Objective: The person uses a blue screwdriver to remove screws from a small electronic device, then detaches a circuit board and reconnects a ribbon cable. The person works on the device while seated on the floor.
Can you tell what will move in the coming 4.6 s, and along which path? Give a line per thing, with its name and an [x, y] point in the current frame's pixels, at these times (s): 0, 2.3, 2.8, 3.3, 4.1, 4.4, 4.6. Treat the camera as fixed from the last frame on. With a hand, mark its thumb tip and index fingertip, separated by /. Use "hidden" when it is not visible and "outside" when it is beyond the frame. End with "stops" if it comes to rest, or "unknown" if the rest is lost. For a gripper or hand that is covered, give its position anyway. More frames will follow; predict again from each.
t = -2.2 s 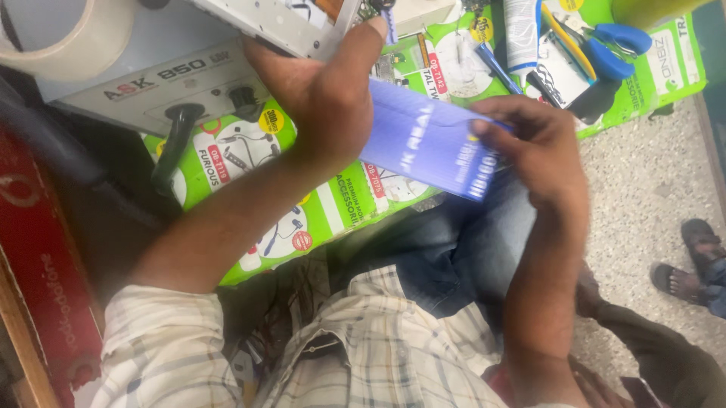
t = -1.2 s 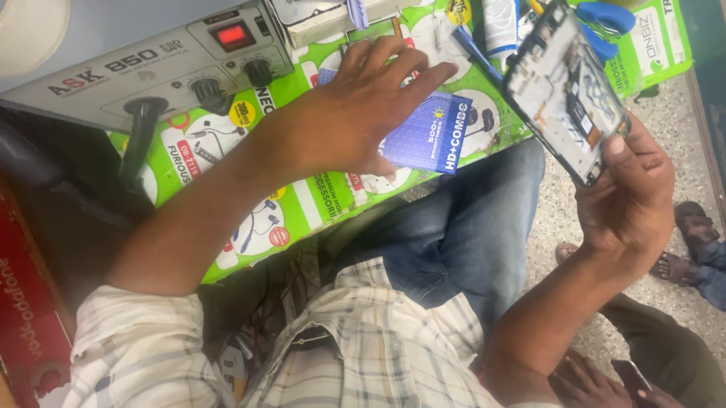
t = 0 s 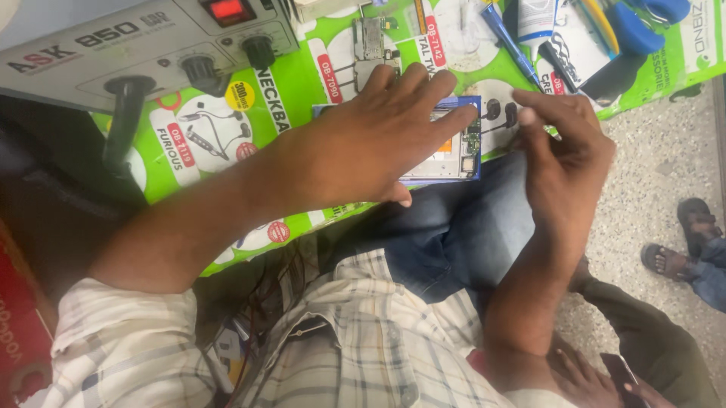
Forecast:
opened smartphone frame: [408, 144] [400, 135] [400, 136] [399, 139] [393, 140] [397, 143] [399, 146]
small black plastic phone cover piece: hidden hidden hidden hidden [544, 110] [485, 127] [467, 126]
left hand: [400, 202]/[466, 108] [407, 180]/[464, 126] [408, 178]/[462, 124] [406, 183]/[467, 128] [404, 179]/[454, 123] [412, 183]/[451, 122] [413, 176]/[442, 128]

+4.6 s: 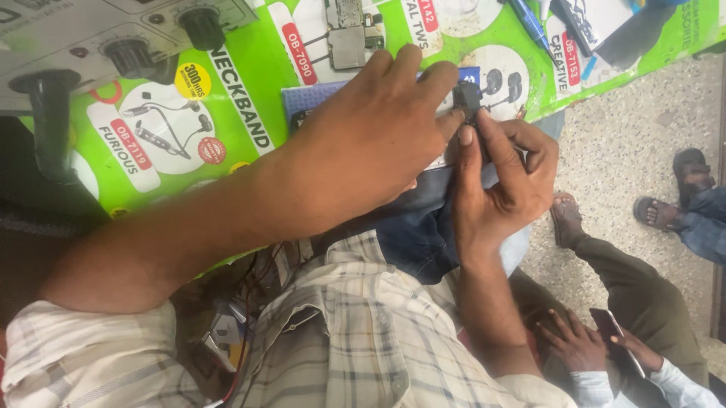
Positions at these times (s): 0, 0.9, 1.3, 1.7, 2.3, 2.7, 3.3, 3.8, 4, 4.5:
opened smartphone frame: [386, 129] [386, 130] [386, 130] [387, 128] [389, 126] [392, 124] [397, 122] [400, 124] [396, 129] [407, 150]
small black plastic phone cover piece: [467, 104] [468, 111] [468, 110] [468, 124] [472, 118] stops
left hand: [403, 163]/[437, 107] [408, 137]/[401, 125] [411, 134]/[408, 122] [399, 169]/[453, 90] [424, 135]/[434, 110] [419, 144]/[458, 100] [412, 174]/[469, 101] [416, 178]/[476, 101] [412, 186]/[479, 110] [419, 212]/[490, 130]
right hand: [470, 132]/[488, 115] [461, 140]/[472, 120] [457, 139]/[470, 116] [476, 154]/[483, 136] [467, 167]/[470, 155] [502, 122]/[503, 104] [507, 101]/[507, 85] outside outside outside

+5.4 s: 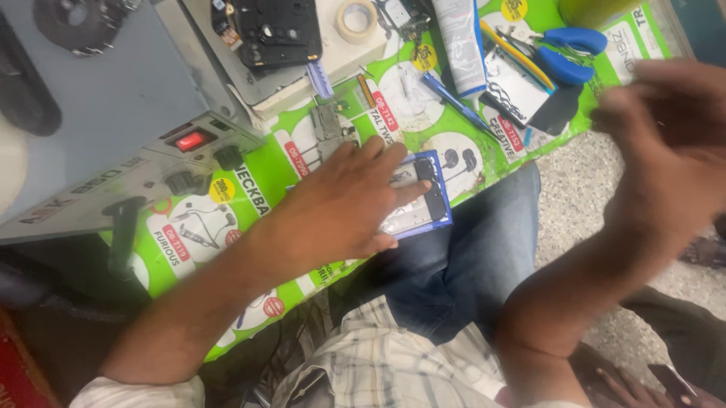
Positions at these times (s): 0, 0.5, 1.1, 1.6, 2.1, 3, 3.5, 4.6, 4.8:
opened smartphone frame: [377, 207] [371, 201] [363, 205] [361, 207] [362, 207] [363, 199] stops
blue screwdriver: [457, 105] [452, 100] [445, 7] hidden hidden [490, 102] [486, 102] [471, 96] [470, 95]
left hand: [387, 246]/[423, 183] [386, 237]/[417, 179] [378, 218]/[405, 184] [379, 217]/[404, 184] [377, 218]/[405, 184] [369, 221]/[416, 178] [368, 223]/[417, 181] stops
right hand: [592, 112]/[614, 97] [444, 110]/[449, 91] outside unknown

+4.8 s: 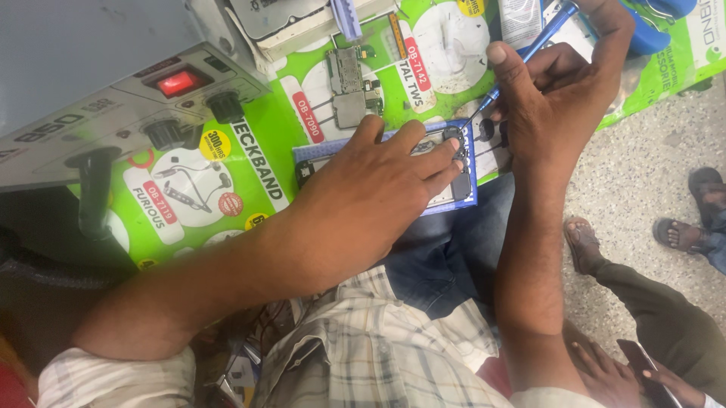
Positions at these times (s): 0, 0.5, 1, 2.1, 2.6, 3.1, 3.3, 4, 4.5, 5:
blue screwdriver: [526, 57] [524, 59] [519, 58] [516, 58] [545, 69] [551, 71] [563, 76] [525, 123] [510, 130] [523, 115]
left hand: [390, 209]/[448, 162] [387, 211]/[447, 163] [390, 210]/[450, 161] [414, 206]/[445, 154] [407, 202]/[450, 151] [407, 201]/[451, 151] [404, 203]/[440, 162] [412, 203]/[452, 174] stops
right hand: [497, 51]/[572, 7] [496, 50]/[565, 11] [490, 54]/[557, 12] [486, 52]/[558, 11] [520, 71]/[603, 30] [515, 73]/[613, 39] [525, 73]/[625, 49] [466, 137]/[560, 129] [492, 139]/[582, 128] [498, 132]/[594, 117]

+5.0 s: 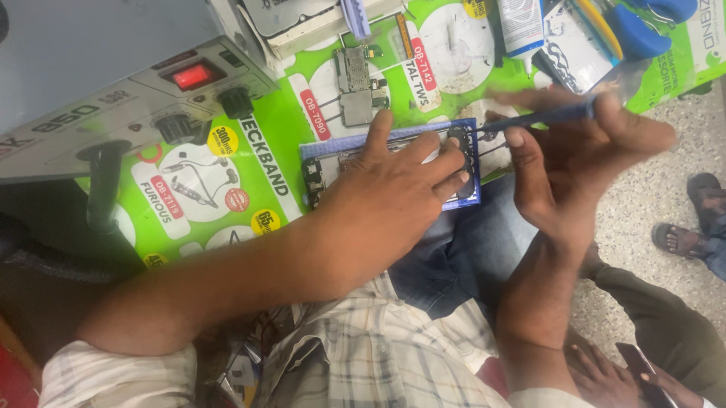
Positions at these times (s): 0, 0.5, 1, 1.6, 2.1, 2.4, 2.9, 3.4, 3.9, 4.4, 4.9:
blue screwdriver: [538, 117] [536, 125] [529, 118] [533, 129] [531, 121] outside [541, 28] [558, 82] [575, 133] [573, 131] [567, 131]
right hand: [510, 134]/[612, 120] [516, 133]/[617, 111] [509, 139]/[618, 114] [494, 138]/[619, 126] [506, 125]/[603, 101] outside outside outside [545, 131]/[644, 105] [550, 136]/[641, 112] [543, 139]/[635, 112]

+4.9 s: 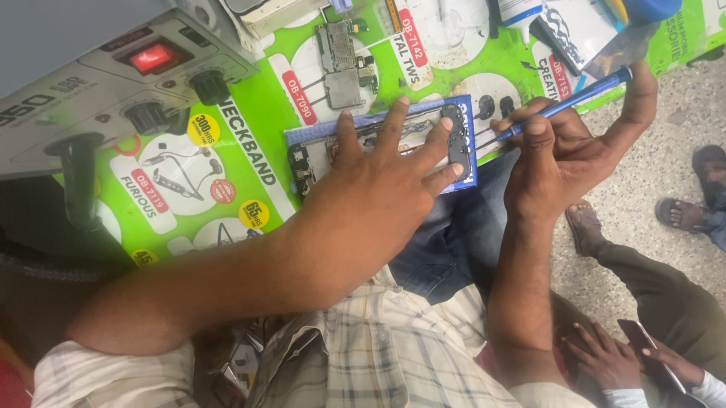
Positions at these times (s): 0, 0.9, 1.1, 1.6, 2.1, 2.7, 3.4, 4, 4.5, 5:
blue screwdriver: [561, 107] [540, 162] [529, 163] [531, 164] [529, 162] [521, 170] hidden hidden outside [565, 93]
right hand: [536, 116]/[633, 84] [510, 165]/[614, 166] [499, 173]/[602, 145] [507, 158]/[598, 152] [505, 165]/[650, 187] [499, 177]/[570, 171] unknown

